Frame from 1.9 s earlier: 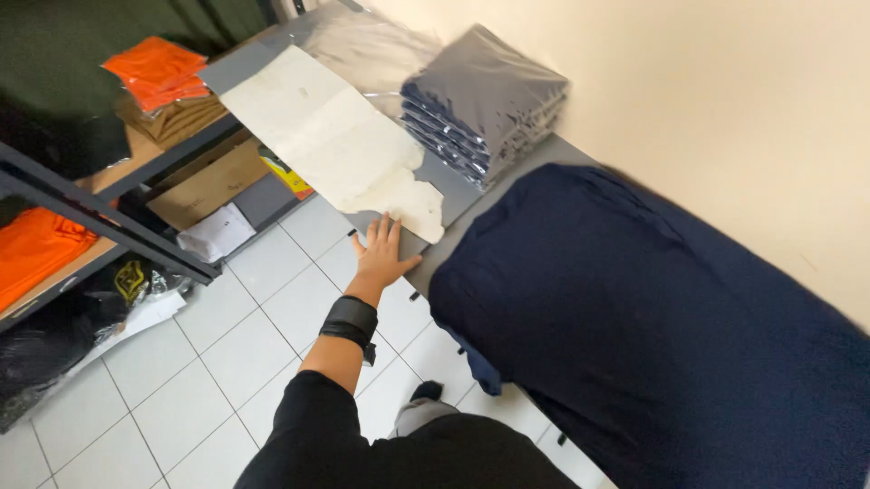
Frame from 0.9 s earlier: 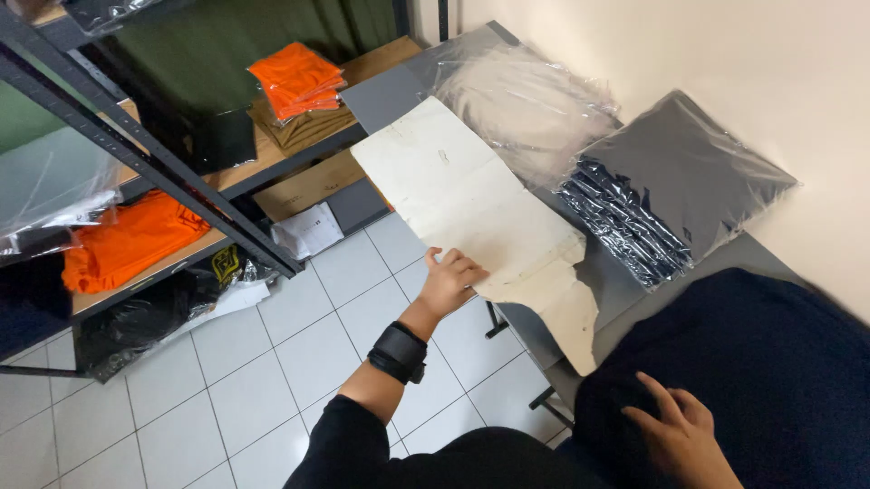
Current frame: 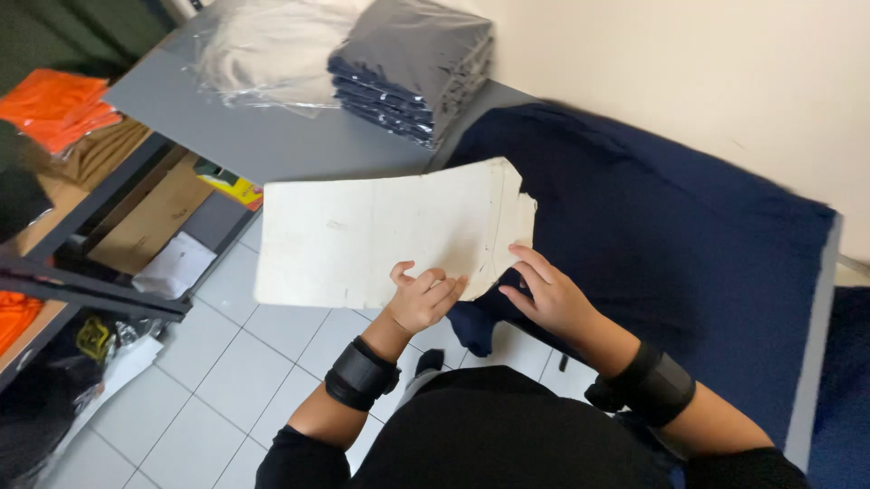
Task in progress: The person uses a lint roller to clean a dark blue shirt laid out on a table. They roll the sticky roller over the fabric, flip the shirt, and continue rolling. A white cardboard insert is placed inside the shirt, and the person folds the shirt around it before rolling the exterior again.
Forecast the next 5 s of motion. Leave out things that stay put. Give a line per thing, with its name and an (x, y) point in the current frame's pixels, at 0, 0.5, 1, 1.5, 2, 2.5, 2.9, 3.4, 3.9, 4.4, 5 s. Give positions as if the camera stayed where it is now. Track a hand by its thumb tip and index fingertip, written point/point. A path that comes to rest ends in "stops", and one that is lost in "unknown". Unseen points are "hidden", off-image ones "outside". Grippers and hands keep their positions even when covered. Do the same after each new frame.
white cardboard insert: (401, 238) (587, 289) (619, 289) (598, 234) (586, 224) stops
left hand: (451, 285)/(464, 280) (460, 294)/(481, 278) (464, 251)/(474, 248) (445, 226)/(452, 211) (447, 227)/(439, 203) (443, 224)/(437, 202) (443, 220)/(438, 199) (447, 225)/(431, 199) (453, 230)/(436, 202) (458, 235)/(438, 206) (462, 239)/(442, 207)
right hand: (506, 292)/(511, 270) (693, 339)/(739, 354) (750, 377)/(758, 357) (696, 352)/(711, 324) (660, 360)/(663, 323) (627, 328)/(634, 313) (629, 330)/(635, 315) (632, 329)/(643, 303) (580, 269)/(573, 241) (474, 157)/(463, 145) (474, 138)/(472, 126)

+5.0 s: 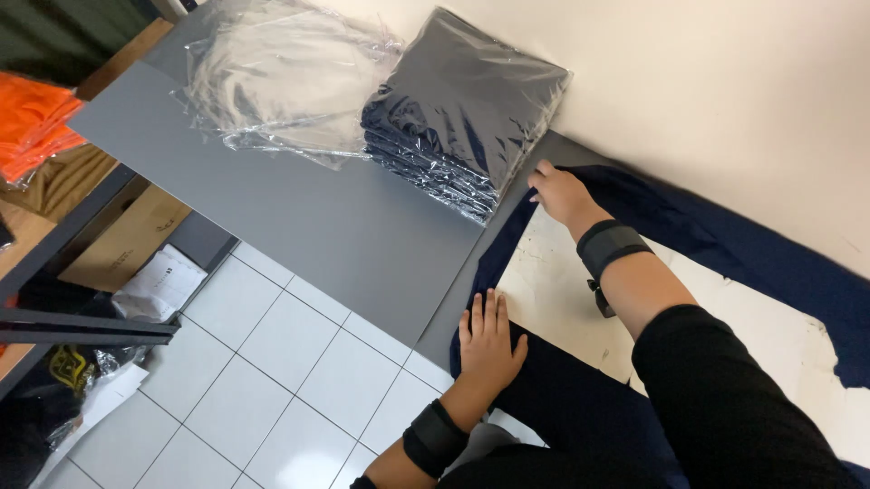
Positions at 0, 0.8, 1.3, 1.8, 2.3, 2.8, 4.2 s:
left hand: (523, 338)/(499, 296) (523, 333)/(497, 293) (519, 332)/(498, 295) (485, 318)/(471, 288) (436, 345)/(423, 328) (432, 438)/(424, 426) (568, 375)/(587, 347)
right hand: (533, 201)/(531, 187) (544, 202)/(554, 185) (584, 251)/(596, 226) outside/(783, 479) outside outside (712, 326)/(715, 301)

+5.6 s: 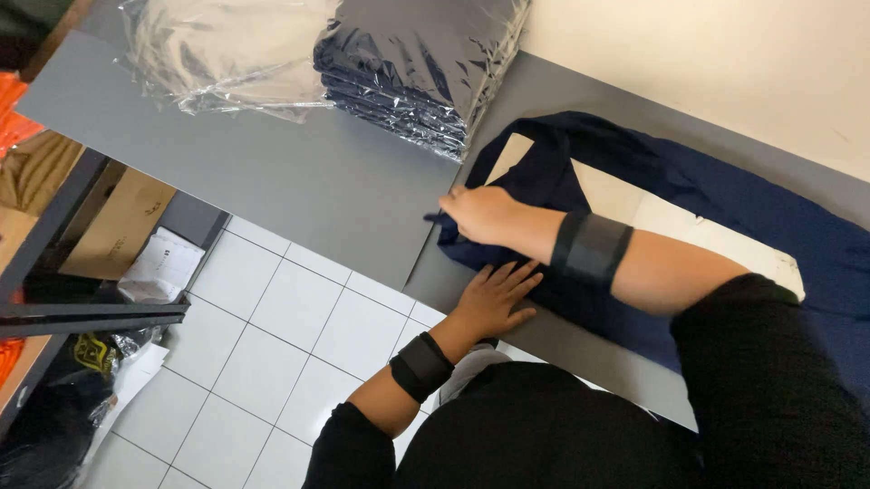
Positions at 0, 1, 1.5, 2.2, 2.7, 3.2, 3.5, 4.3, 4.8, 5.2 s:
dark blue shirt: (652, 292) (714, 324) (681, 286) (698, 311) stops
lint roller with red handle: outside outside outside outside outside outside outside (842, 409) (808, 368) (831, 404)
left hand: (533, 316)/(538, 276) (497, 252)/(490, 231) (499, 246)/(477, 236) (507, 244)/(479, 224) (516, 267)/(488, 240) (499, 273)/(475, 253) (478, 284)/(479, 279) (530, 286)/(540, 251) stops
right hand: (463, 222)/(453, 204) outside (815, 376)/(822, 367) (796, 372)/(836, 363) (806, 395)/(840, 376) outside outside (783, 437)/(795, 425) (763, 396)/(770, 386) (777, 441)/(788, 428)

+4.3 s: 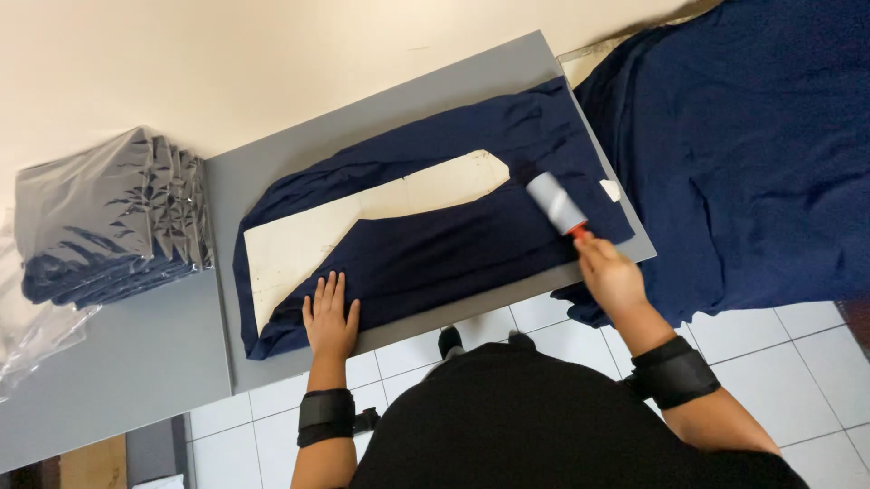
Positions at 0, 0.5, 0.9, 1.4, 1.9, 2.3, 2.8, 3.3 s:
lint roller with red handle: (563, 212) (509, 206) (536, 214) (633, 227) (494, 248) (511, 202) (487, 216) (487, 249)
left hand: (357, 302)/(341, 274) (355, 301)/(338, 273) (355, 301)/(339, 273) (355, 301)/(339, 273) (351, 301)/(335, 275) (345, 299)/(341, 293) (351, 299)/(347, 293) (353, 301)/(347, 296)
right hand: (584, 257)/(579, 243) (546, 243)/(542, 232) (577, 263)/(572, 250) (629, 276)/(630, 268) (536, 285)/(524, 272) (553, 248)/(548, 236) (532, 256)/(526, 243) (545, 285)/(533, 271)

